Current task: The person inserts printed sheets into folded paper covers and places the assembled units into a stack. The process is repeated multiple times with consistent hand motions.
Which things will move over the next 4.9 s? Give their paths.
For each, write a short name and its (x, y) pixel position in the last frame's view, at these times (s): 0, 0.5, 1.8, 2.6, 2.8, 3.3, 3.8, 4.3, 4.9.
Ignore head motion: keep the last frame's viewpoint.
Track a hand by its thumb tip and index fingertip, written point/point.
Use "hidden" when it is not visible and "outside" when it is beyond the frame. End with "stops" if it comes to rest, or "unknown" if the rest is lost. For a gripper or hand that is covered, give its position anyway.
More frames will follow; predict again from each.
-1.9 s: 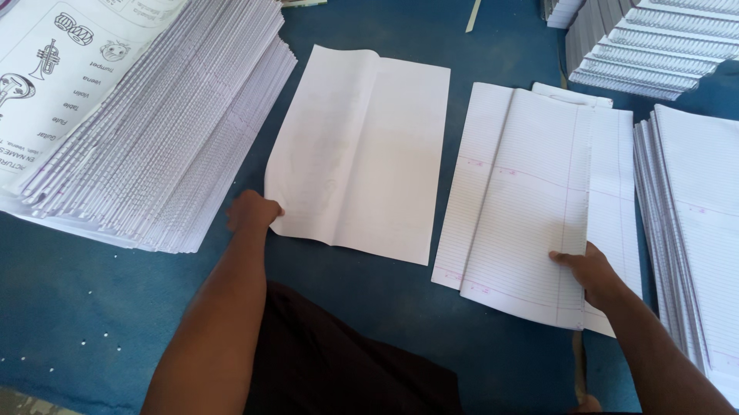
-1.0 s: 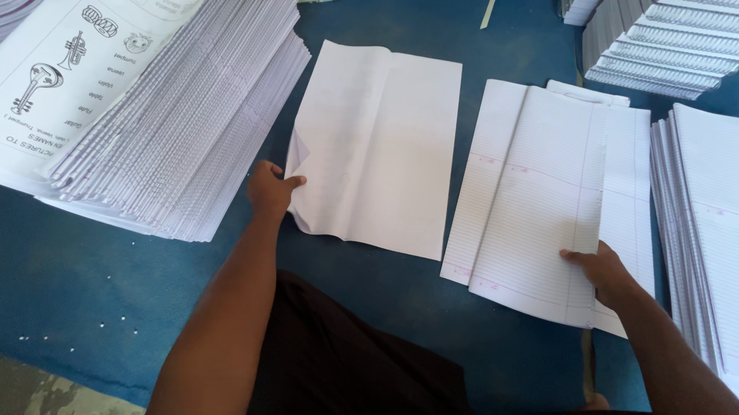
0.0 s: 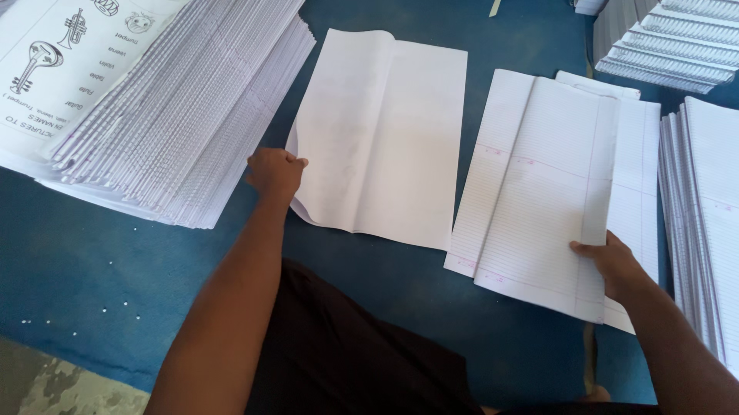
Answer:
folded bundle of ruled paper: (552, 196) (547, 170) (414, 123) (433, 207) (430, 208) hidden hidden hidden hidden
cover sheet printed with instrument pictures: (376, 136) (375, 137) (358, 110) (409, 124) (410, 124) (411, 127) (418, 123) (425, 131) (431, 141)
left hand: (304, 162)/(296, 169) (311, 150)/(306, 155) (366, 144)/(363, 150) (417, 180)/(412, 186) (422, 188)/(410, 196) (404, 176)/(411, 178) (368, 166)/(368, 163) (384, 172)/(389, 175) (392, 187)/(397, 190)
right hand: (571, 244)/(587, 232) (569, 222)/(585, 206) (432, 164)/(442, 147) (441, 154)/(438, 156) (450, 132)/(433, 146) (431, 171)/(434, 164) (449, 160)/(451, 155) (456, 166)/(462, 167) (467, 177)/(467, 182)

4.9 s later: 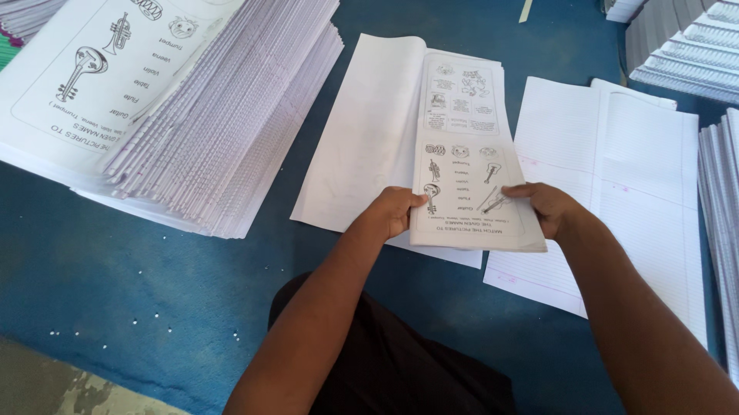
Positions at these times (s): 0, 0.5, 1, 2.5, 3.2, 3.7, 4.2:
cover sheet printed with instrument pictures: (468, 150) (498, 152) (537, 108) (635, 94) (619, 96) (592, 106) (537, 102)
left hand: (426, 195)/(429, 198) (437, 203)/(440, 202) (481, 108)/(480, 102) (514, 172)/(518, 167) (492, 199)/(491, 191) (471, 212)/(469, 207) (461, 216)/(459, 210)
right hand: (505, 188)/(502, 192) (541, 208)/(538, 187) (569, 202)/(564, 176) (612, 179)/(628, 150) (576, 198)/(584, 181) (555, 216)/(556, 208) (551, 216)/(548, 206)

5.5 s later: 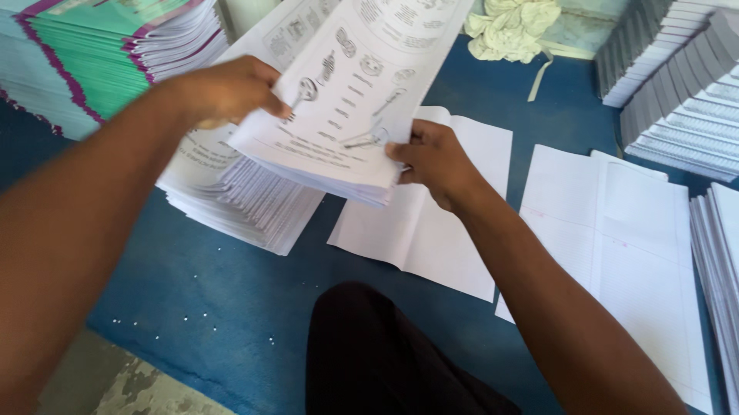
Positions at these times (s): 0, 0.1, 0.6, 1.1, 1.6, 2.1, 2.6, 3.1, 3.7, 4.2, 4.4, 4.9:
cover sheet printed with instrument pictures: (364, 63) (338, 61) (260, 64) (259, 86) (261, 86) (262, 84) (257, 82) (251, 84) (279, 71) stops
left hand: (286, 115)/(293, 108) (258, 104)/(268, 96) (166, 108)/(175, 100) (169, 119)/(173, 106) (181, 112)/(171, 91) (184, 119)/(170, 105) (223, 116)/(192, 53) (316, 131)/(309, 92) (439, 186)/(433, 161) (489, 263)/(482, 248) (507, 288)/(497, 278) (513, 293)/(501, 286)
right hand: (390, 145)/(384, 135) (361, 136)/(355, 127) (257, 127)/(259, 123) (241, 133)/(263, 135) (244, 151)/(270, 133) (245, 151)/(283, 122) (297, 150)/(332, 119) (406, 157)/(435, 135) (540, 213)/(568, 188) (602, 303)/(623, 279) (604, 326)/(629, 307) (587, 336)/(609, 313)

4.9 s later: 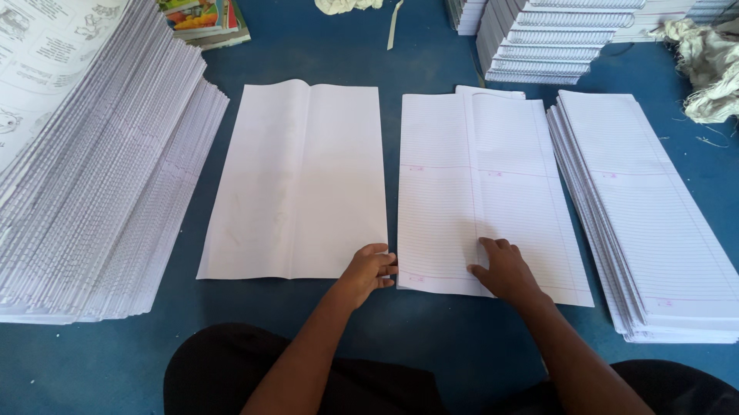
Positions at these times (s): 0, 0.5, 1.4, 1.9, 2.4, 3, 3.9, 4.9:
left hand: (392, 256)/(386, 249) (409, 257)/(414, 258) (394, 234)/(404, 250) (402, 240)/(408, 253) (407, 249)/(407, 276) (407, 263)/(405, 274) (403, 263)/(401, 277) (401, 266)/(399, 279)
right hand: (471, 269)/(485, 240) (462, 266)/(473, 245) (434, 263)/(436, 265) (430, 263)/(441, 267) (458, 241)/(464, 242) (573, 204)/(579, 205) (581, 253)/(629, 237) (587, 238)/(610, 234)

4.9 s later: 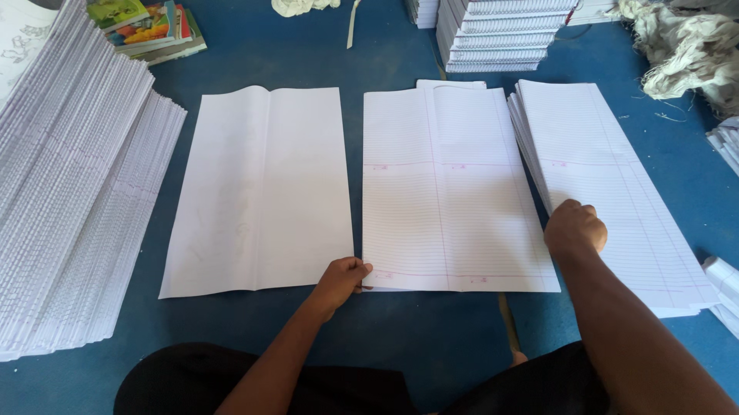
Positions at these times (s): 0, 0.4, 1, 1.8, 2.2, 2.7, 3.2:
folded bundle of ruled paper: (603, 180) (604, 174) (516, 146) (495, 176) stops
right hand: (554, 223)/(576, 218) (568, 191)/(576, 189) (551, 158)/(562, 122) (527, 179)/(548, 156) (527, 184)/(549, 163) (528, 189)/(548, 167) (530, 193)/(548, 172)

